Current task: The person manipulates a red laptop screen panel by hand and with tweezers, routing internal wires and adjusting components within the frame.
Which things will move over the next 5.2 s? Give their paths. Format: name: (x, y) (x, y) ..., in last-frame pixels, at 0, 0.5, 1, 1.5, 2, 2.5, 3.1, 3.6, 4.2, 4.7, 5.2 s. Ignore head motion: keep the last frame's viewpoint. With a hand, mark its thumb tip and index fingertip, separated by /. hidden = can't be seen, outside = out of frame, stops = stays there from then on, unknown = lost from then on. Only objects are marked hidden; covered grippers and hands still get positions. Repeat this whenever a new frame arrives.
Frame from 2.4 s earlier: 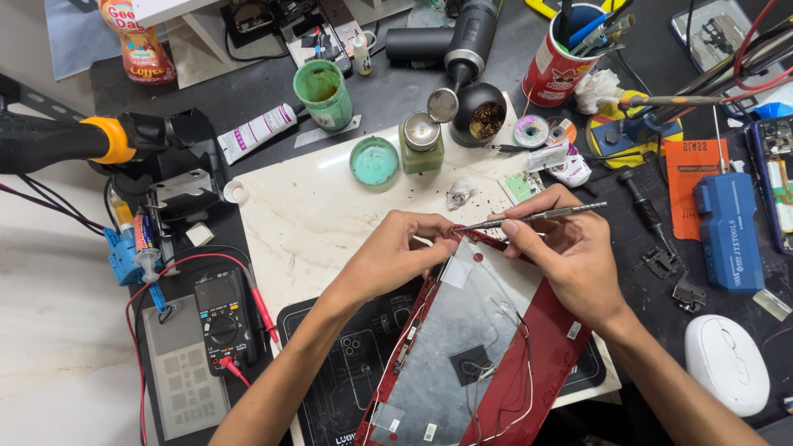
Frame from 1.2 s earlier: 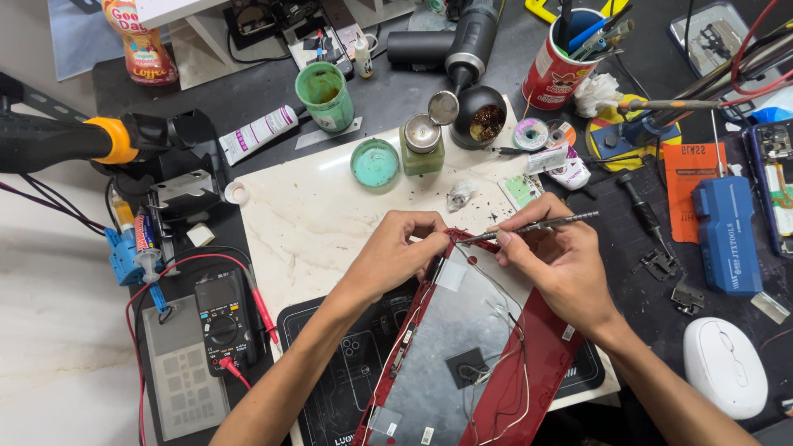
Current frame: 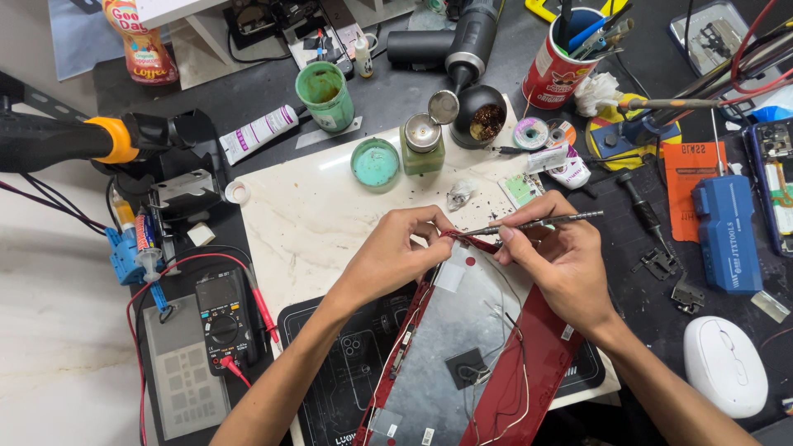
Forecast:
red laptop screen panel: (468, 354) (463, 350) (461, 348) (460, 348) (462, 348) (460, 346) (459, 346) (459, 349) (458, 351) (458, 353) (454, 339)
gray display cable: (483, 373) (479, 370) (477, 366) (477, 366) (476, 366) (474, 365) (475, 365) (475, 365) (473, 370) (473, 374) (467, 356)
left hand: (449, 244)/(452, 240) (442, 235)/(443, 238) (438, 233)/(441, 235) (440, 232)/(441, 235) (440, 232)/(439, 236) (439, 234)/(431, 236) (440, 235)/(434, 235) (440, 236)/(450, 238) (442, 236)/(443, 245) (449, 242)/(441, 250) (434, 226)/(427, 236)

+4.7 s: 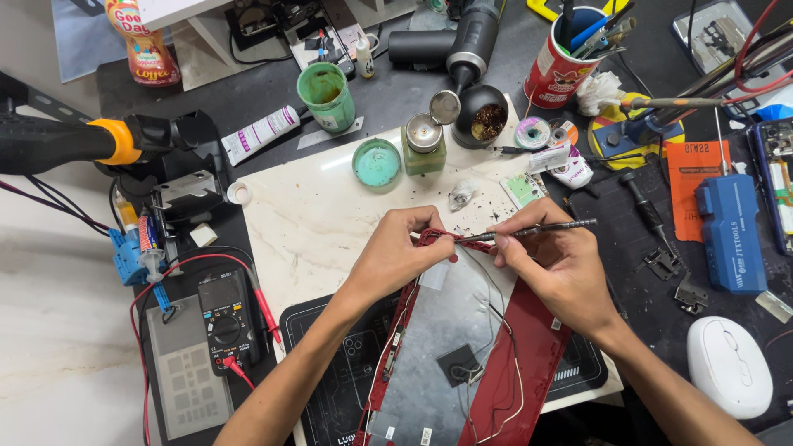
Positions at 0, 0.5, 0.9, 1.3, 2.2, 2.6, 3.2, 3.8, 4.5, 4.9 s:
red laptop screen panel: (460, 352) (455, 338) (460, 333) (461, 335) (464, 340) (465, 338) (466, 340) (468, 342) (466, 338) (459, 332)
metal tweezers: (525, 232) (532, 238) (513, 256) (515, 255) (524, 252) (509, 262) (514, 259) (493, 285) (494, 281) (501, 269)
gray display cable: (475, 373) (469, 355) (470, 348) (471, 349) (478, 355) (477, 354) (478, 355) (479, 359) (477, 353) (469, 347)
left hand: (451, 241)/(443, 249) (435, 225)/(428, 235) (431, 219)/(422, 227) (432, 222)/(425, 230) (441, 221)/(432, 233) (440, 220)/(431, 232) (439, 227)/(428, 234) (445, 229)/(425, 235) (444, 221)/(424, 226) (433, 214)/(411, 220)
right hand: (504, 244)/(500, 233) (509, 248)/(510, 228) (492, 261)/(500, 246) (494, 260)/(503, 245) (499, 257)/(507, 242) (491, 264)/(492, 254) (494, 262)/(496, 251) (482, 285)/(480, 270) (478, 276)/(484, 265) (486, 268)/(496, 256)

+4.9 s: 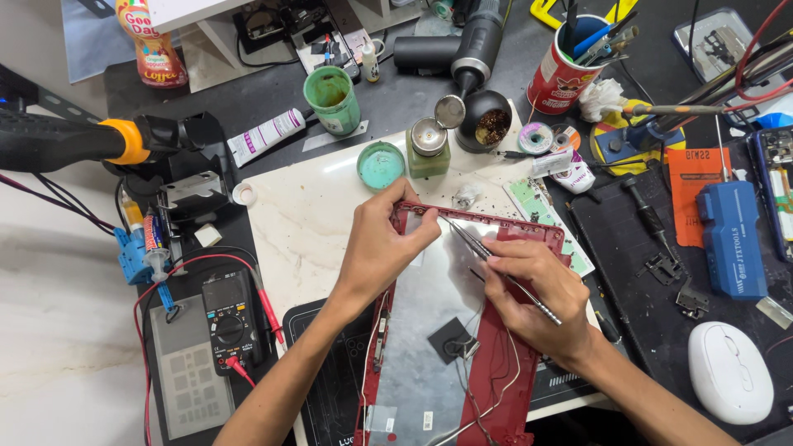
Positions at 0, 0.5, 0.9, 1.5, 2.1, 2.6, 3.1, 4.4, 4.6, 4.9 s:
red laptop screen panel: (460, 332) (452, 338) (443, 354) stops
metal tweezers: (502, 270) (496, 260) (483, 259) (472, 260) (466, 270) (470, 267) (469, 262) (476, 262) (477, 263) (489, 266)
gray display cable: (470, 347) (452, 347) (429, 362) (420, 370) (428, 366) (426, 361) (428, 359) (431, 358) (429, 359) (423, 352)
left hand: (435, 215)/(412, 221) (415, 229)/(417, 224) (393, 239)/(386, 238) (374, 273)/(384, 250) (384, 279)/(387, 257) (383, 282)/(390, 255) (382, 287)/(399, 250) (385, 289)/(400, 252) (389, 286)/(401, 251) (398, 289)/(404, 254)
right hand: (487, 269)/(497, 257) (485, 264)/(492, 249) (471, 271)/(472, 254) (462, 272)/(467, 256) (455, 278)/(455, 262) (458, 276)/(458, 257) (456, 271)/(457, 254) (459, 268)/(466, 256) (462, 270)/(465, 256) (475, 275)/(479, 260)

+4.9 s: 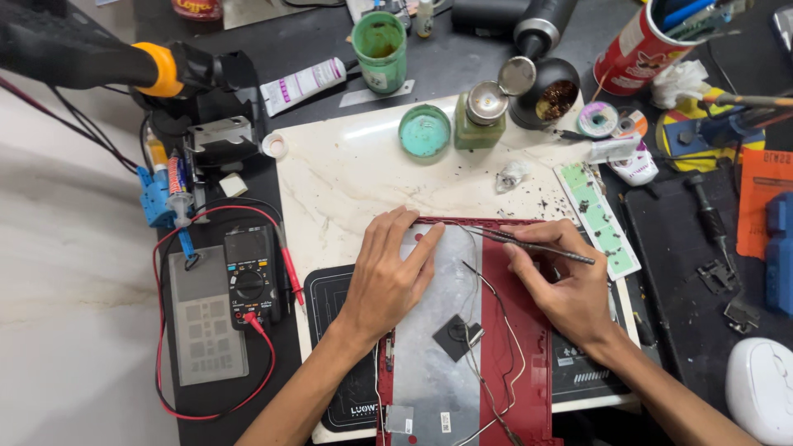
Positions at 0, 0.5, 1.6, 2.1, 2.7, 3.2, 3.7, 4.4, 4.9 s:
red laptop screen panel: (467, 337) (467, 337) (451, 309) (453, 310) (457, 318) stops
metal tweezers: (528, 245) (551, 248) (538, 278) (643, 313) (724, 427) (767, 320) (640, 319) (625, 269) (530, 200)
thin white antenna wire: (523, 361) (523, 361) (523, 361) (537, 392) outside outside stops
left hand: (426, 259)/(438, 224) (436, 267)/(448, 236) (410, 236)/(407, 201) (432, 296)/(456, 294) (425, 304)/(456, 298) (431, 294)/(487, 277) (461, 309)/(502, 275) (364, 235)/(356, 235) (345, 230)/(356, 169)
right hand: (511, 253)/(518, 238) (529, 264)/(532, 246) (521, 289)/(521, 271) (607, 328)/(613, 311) outside/(708, 438) (740, 325)/(737, 310) (615, 330)/(611, 312) (593, 276)/(595, 268) (512, 204)/(505, 193)

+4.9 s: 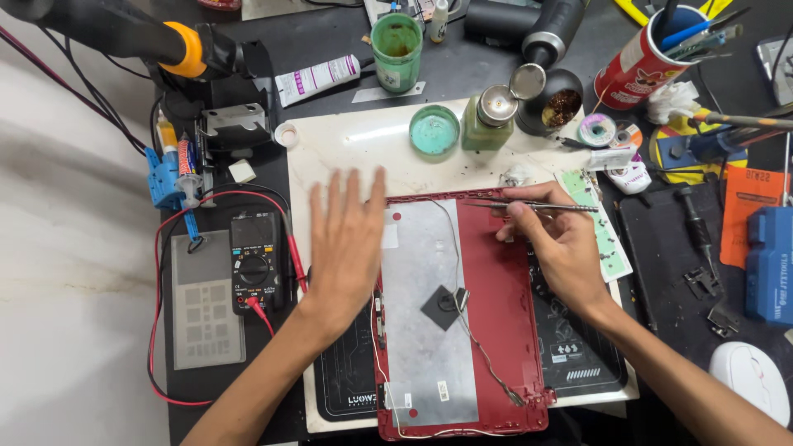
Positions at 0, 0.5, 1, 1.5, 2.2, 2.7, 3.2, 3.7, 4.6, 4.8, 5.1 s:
red laptop screen panel: (458, 312) (471, 329) stops
metal tweezers: (533, 206) (544, 256) (535, 263) (544, 257) (543, 256) (542, 255) (544, 259) (547, 260) (552, 253) (552, 253) (556, 259)
gray display cable: (461, 300) (461, 300) (506, 314) (514, 297) (517, 296) (519, 297) (521, 297) (520, 295) (525, 286) stops
left hand: (355, 225)/(372, 165) (425, 228)/(441, 210) (446, 232)/(460, 214) (454, 241)/(471, 225) (456, 250)/(472, 224) (458, 251)/(478, 222) (456, 251)/(484, 222) (458, 246)/(486, 225) (455, 257)/(471, 217) (455, 252)/(467, 214) (457, 257)/(475, 217)
right hand: (516, 208)/(509, 198) (525, 261)/(527, 242) (516, 263)/(524, 247) (522, 254)/(529, 240) (521, 255)/(527, 237) (519, 252)/(526, 238) (523, 253)/(534, 242) stops

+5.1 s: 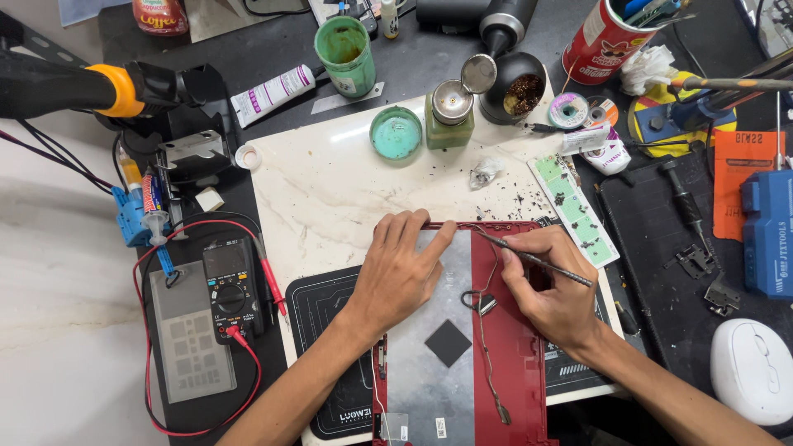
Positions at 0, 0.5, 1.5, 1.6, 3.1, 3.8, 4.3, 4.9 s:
gray display cable: (483, 304) (485, 302) (487, 301) (487, 301) (495, 288) stops
left hand: (437, 263)/(448, 222) (437, 265)/(457, 223) (437, 254)/(462, 229) (437, 255)/(462, 229) (434, 259)/(465, 226) stops

